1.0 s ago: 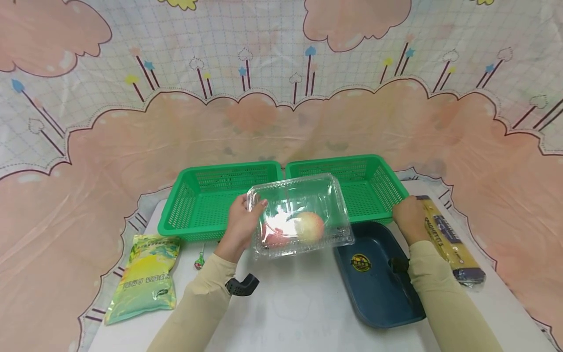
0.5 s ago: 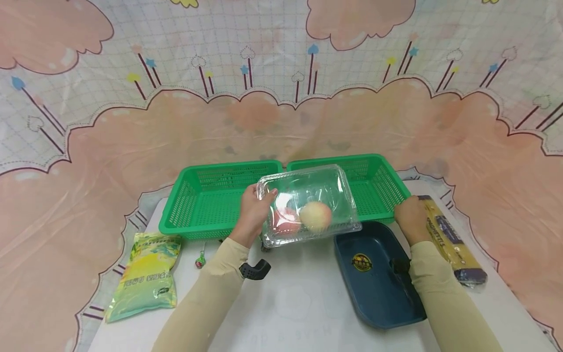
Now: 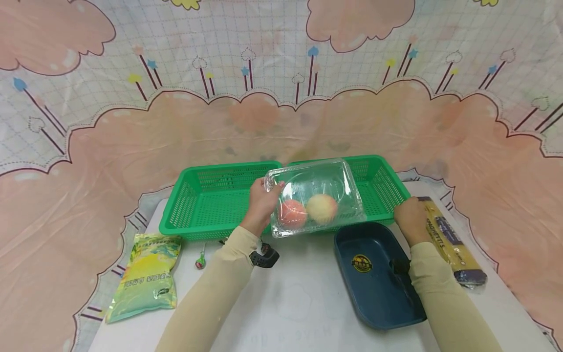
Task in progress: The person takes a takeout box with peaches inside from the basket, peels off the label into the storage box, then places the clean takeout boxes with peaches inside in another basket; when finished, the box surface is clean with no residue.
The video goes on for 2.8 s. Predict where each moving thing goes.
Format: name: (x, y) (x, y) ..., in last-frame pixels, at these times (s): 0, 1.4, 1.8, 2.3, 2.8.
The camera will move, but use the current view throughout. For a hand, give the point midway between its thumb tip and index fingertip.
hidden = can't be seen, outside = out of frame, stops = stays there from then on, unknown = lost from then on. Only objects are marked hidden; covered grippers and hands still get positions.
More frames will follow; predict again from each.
clear plastic takeout box with two peaches: (315, 198) (334, 187) (335, 192) (336, 195) (340, 196)
left hand: (272, 180) (297, 166) (300, 172) (301, 175) (305, 182)

